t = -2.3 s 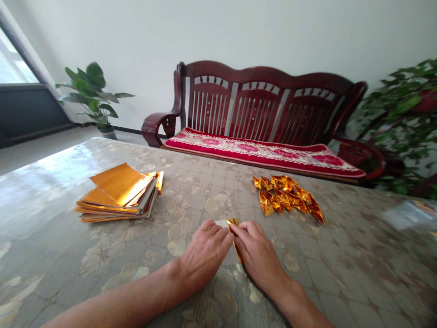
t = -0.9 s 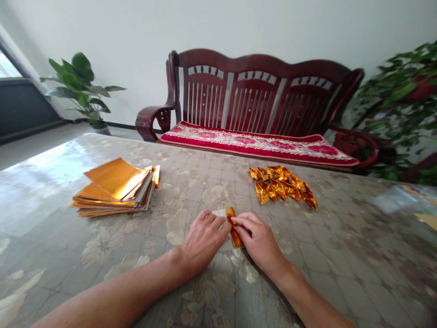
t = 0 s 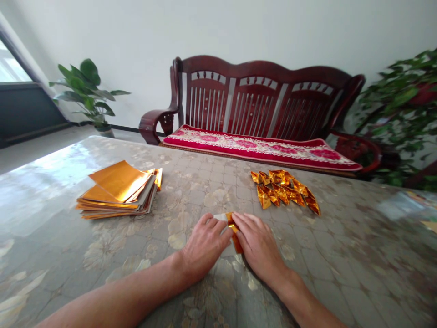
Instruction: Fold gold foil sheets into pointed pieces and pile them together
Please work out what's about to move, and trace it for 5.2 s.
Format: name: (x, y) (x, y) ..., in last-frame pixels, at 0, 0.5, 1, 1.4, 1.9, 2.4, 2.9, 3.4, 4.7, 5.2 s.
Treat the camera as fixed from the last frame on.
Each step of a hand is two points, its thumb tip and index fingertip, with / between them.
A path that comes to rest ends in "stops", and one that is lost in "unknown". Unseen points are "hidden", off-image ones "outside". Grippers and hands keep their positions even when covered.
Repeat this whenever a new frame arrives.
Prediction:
left hand: (227, 238)/(229, 237) (226, 238)/(230, 234) (227, 238)/(231, 234) (227, 238)/(231, 234) (227, 237)/(232, 231) (224, 237)/(235, 228) (226, 241)/(234, 233) (227, 240)/(230, 237) (236, 246)/(234, 227) (235, 248)/(235, 229)
right hand: (239, 229)/(230, 215) (236, 229)/(229, 217) (243, 235)/(232, 222) (245, 236)/(234, 222) (243, 237)/(233, 222) (241, 238)/(232, 223) (239, 242)/(232, 223) (240, 238)/(232, 223) (238, 236)/(229, 221) (238, 229)/(229, 218)

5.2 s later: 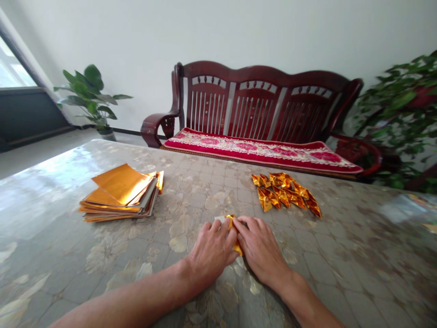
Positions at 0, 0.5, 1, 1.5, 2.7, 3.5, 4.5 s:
gold foil sheet with pale backing: (235, 235) (235, 236) (234, 236) (233, 236) (229, 222) stops
left hand: (237, 251)/(236, 231) (235, 251)/(232, 234) (239, 254)/(236, 232) (231, 242)/(236, 228) (230, 245)/(227, 237) (228, 237)/(227, 237) (227, 238)/(226, 237)
right hand: (239, 232)/(230, 221) (245, 227)/(233, 218) (250, 235)/(234, 234) (252, 250)/(244, 263) (237, 237)/(234, 241) (236, 237)/(233, 240) (239, 231)/(237, 238)

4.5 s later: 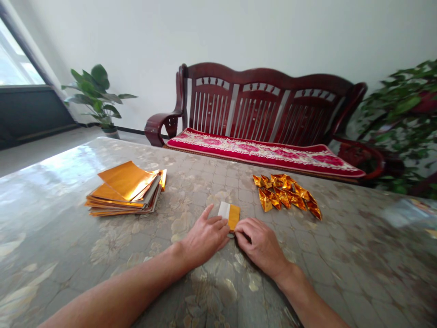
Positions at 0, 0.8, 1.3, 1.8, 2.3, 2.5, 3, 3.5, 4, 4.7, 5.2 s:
left hand: (228, 236)/(226, 235) (225, 237)/(221, 238) (221, 242)/(217, 246) (218, 247)/(216, 248) (215, 243)/(215, 247) (215, 244)/(216, 246) (214, 249)/(215, 248) (213, 248)/(216, 248) (213, 248)/(215, 249) (216, 247)/(217, 248) (220, 248)/(220, 248)
right hand: (239, 230)/(237, 236) (233, 236)/(232, 238) (231, 234)/(233, 238) (231, 234)/(230, 235) (228, 233)/(230, 238) (227, 229)/(231, 234) (229, 227)/(231, 232) stops

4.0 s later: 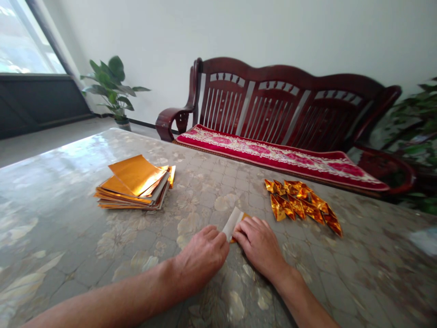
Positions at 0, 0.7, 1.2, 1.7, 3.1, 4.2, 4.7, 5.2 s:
left hand: (221, 255)/(222, 256) (223, 254)/(224, 255) (227, 255)/(228, 256) (227, 255)/(228, 255) (225, 258)/(227, 259) (226, 257)/(230, 255) (227, 250)/(231, 251) (235, 244)/(240, 235)
right hand: (234, 231)/(238, 237) (234, 231)/(238, 236) (236, 232)/(238, 237) (241, 232)/(240, 231) (238, 233)/(239, 226) (241, 231)/(243, 235) (240, 227)/(241, 227) (245, 227)/(238, 229)

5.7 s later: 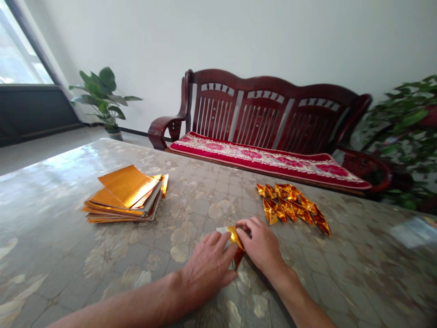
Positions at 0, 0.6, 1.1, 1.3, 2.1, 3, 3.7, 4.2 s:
gold foil sheet with pale backing: (233, 244) (234, 246) (235, 251) (235, 251) (234, 252) (235, 254) stops
left hand: (234, 272)/(237, 248) (236, 276)/(237, 253) (238, 283)/(240, 256) (238, 283)/(240, 255) (235, 286)/(235, 257) (236, 285)/(232, 251) stops
right hand: (241, 228)/(237, 226) (240, 229)/(237, 227) (239, 230)/(237, 233) (238, 230)/(238, 234) (236, 234)/(235, 236) (239, 237)/(234, 230) (239, 242)/(231, 240) (238, 243)/(230, 246)

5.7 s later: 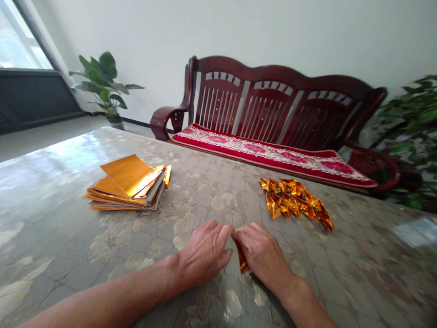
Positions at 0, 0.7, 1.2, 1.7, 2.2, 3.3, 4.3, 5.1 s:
right hand: (238, 237)/(233, 242) (240, 239)/(230, 239) (242, 236)/(239, 240) (245, 237)/(240, 238) (251, 242)/(247, 245) (253, 240)/(249, 241) (258, 241)/(249, 248) (242, 235)/(230, 229)

